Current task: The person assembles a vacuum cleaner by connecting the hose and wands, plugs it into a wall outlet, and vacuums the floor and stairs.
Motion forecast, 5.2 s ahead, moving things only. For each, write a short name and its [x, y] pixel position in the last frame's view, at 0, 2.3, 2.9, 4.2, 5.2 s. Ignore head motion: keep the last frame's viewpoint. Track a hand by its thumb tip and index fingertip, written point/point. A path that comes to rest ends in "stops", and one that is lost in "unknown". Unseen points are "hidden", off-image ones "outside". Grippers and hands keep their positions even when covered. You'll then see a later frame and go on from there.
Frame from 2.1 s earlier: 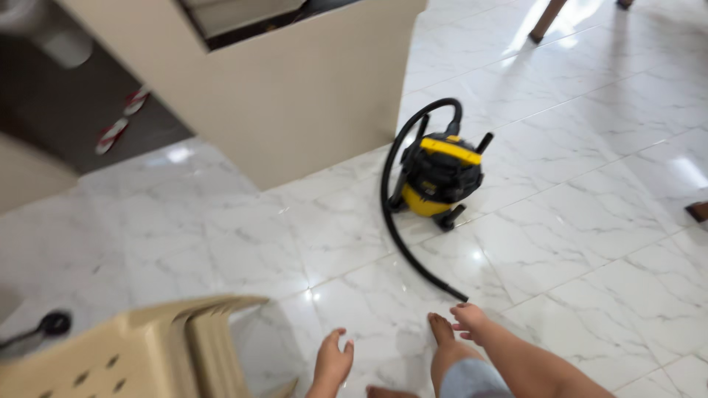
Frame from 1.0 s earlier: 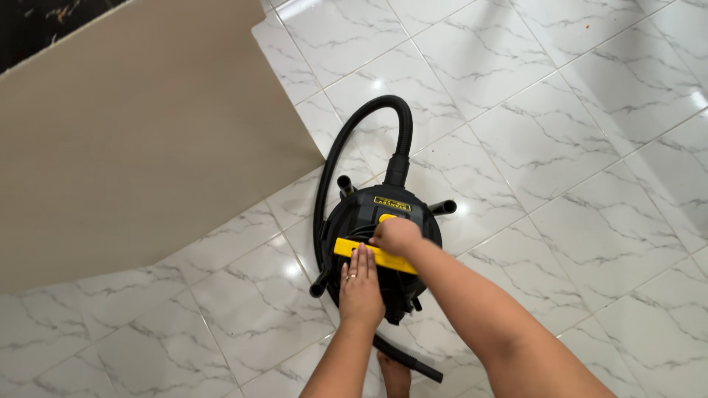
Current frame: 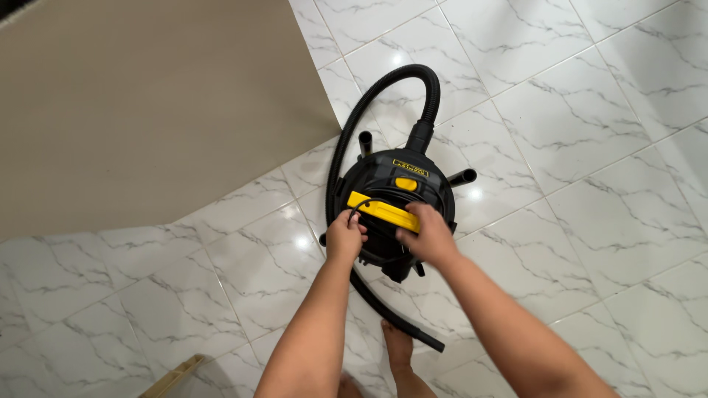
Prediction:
black vacuum power cord with plug: [358, 210] [367, 365] [214, 308] [234, 257] [344, 138]
left hand: [358, 215]/[362, 215] outside [301, 374]/[307, 376] [337, 265]/[346, 253] [407, 160]/[421, 179]
right hand: [399, 228]/[411, 204] [469, 204]/[466, 188] [344, 388]/[333, 334] [475, 140]/[471, 127] [448, 238]/[443, 230]

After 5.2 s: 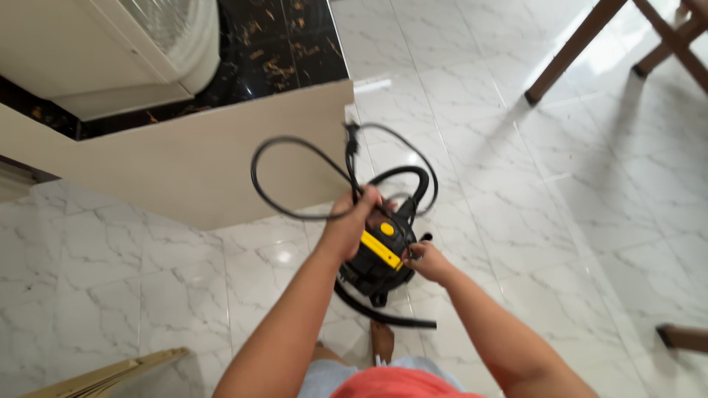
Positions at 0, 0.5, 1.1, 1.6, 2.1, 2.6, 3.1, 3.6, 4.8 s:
black vacuum power cord with plug: [352, 182] [324, 218] [308, 217] [334, 223] [368, 187] [310, 218] [303, 237] [391, 257] outside
left hand: [371, 188]/[376, 198] [345, 224]/[352, 227] [314, 216]/[325, 216] [337, 237]/[333, 212] [374, 185]/[384, 168] [326, 213]/[325, 212] [325, 235]/[318, 228] [411, 253]/[400, 238] outside
right hand: [400, 263]/[400, 260] [380, 217]/[385, 217] [377, 192]/[370, 180] [329, 220]/[342, 241] [405, 269]/[393, 281] [410, 192]/[409, 182] [323, 229]/[322, 232] [423, 285]/[399, 288] [262, 331]/[252, 316]

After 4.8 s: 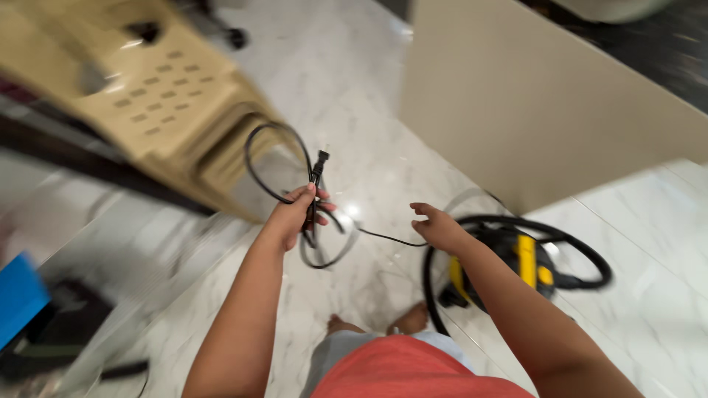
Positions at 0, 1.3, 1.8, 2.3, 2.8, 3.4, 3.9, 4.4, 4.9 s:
black vacuum power cord with plug: [310, 199] outside outside outside outside outside outside outside outside
left hand: [311, 185]/[324, 198] [164, 381]/[183, 374] [95, 396]/[78, 386] outside outside outside outside outside outside
right hand: [411, 222]/[411, 206] outside/[5, 244] outside outside outside outside outside outside outside

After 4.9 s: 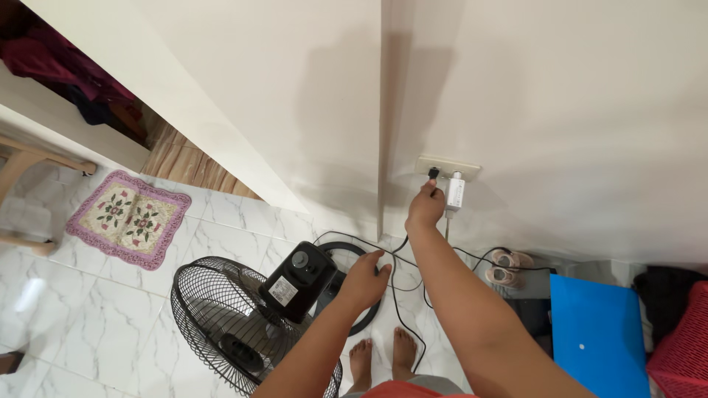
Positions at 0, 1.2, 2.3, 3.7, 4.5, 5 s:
black vacuum power cord with plug: [429, 186] outside stops
black standing fan: [265, 315] outside outside [162, 106] [215, 134] [215, 134]
left hand: [388, 266]/[380, 252] [212, 338]/[203, 320] outside [62, 236]/[76, 237] [86, 299]/[103, 302] [105, 294]/[112, 298]
right hand: [432, 180]/[420, 188] [254, 306]/[252, 310] outside/[9, 308] [188, 64]/[184, 79] [174, 242]/[181, 242] [162, 242]/[168, 232]

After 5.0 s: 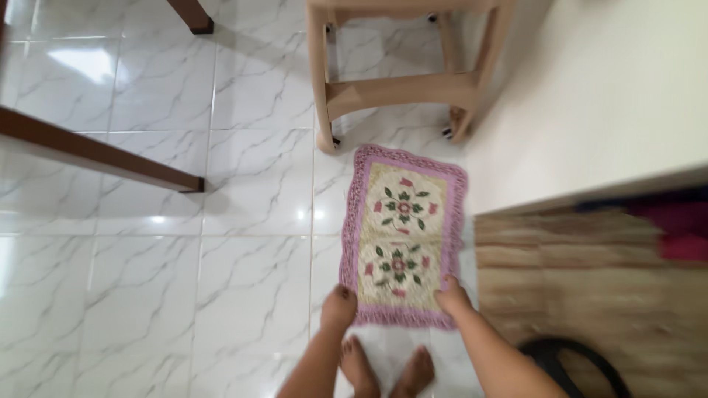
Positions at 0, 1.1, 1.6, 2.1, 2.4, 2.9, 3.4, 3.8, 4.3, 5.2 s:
pink-edged floral mat: [403, 237] [307, 254] outside outside outside outside hidden hidden hidden hidden
left hand: [351, 292]/[347, 293] [307, 326]/[285, 310] outside outside outside outside unknown
right hand: [434, 292]/[443, 278] [338, 271]/[339, 255] outside outside outside outside unknown

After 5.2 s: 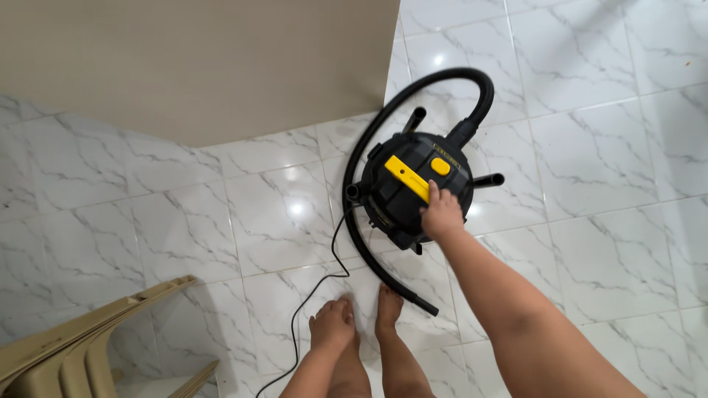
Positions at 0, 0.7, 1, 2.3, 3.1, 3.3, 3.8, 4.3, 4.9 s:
black and yellow vacuum cleaner: [416, 186] [476, 243] [479, 247] [513, 328] outside stops
black ribbed vacuum hose: [360, 149] [360, 149] [360, 149] [509, 143] [507, 356] outside [421, 326] [451, 308] [637, 193]
left hand: [348, 318]/[344, 304] [361, 267]/[356, 260] [371, 256]/[366, 253] [413, 212]/[417, 185] [412, 234]/[412, 215] [437, 220]/[432, 227] [472, 192]/[495, 173] [482, 193]/[488, 227] [690, 121]/outside
right hand: [422, 213]/[435, 181] [472, 254]/[485, 238] [465, 240]/[476, 238] [493, 328]/[498, 313] [444, 319]/[471, 306] [437, 379]/[458, 338] [441, 382]/[465, 363] [531, 372]/[543, 348] [680, 309]/[703, 289]

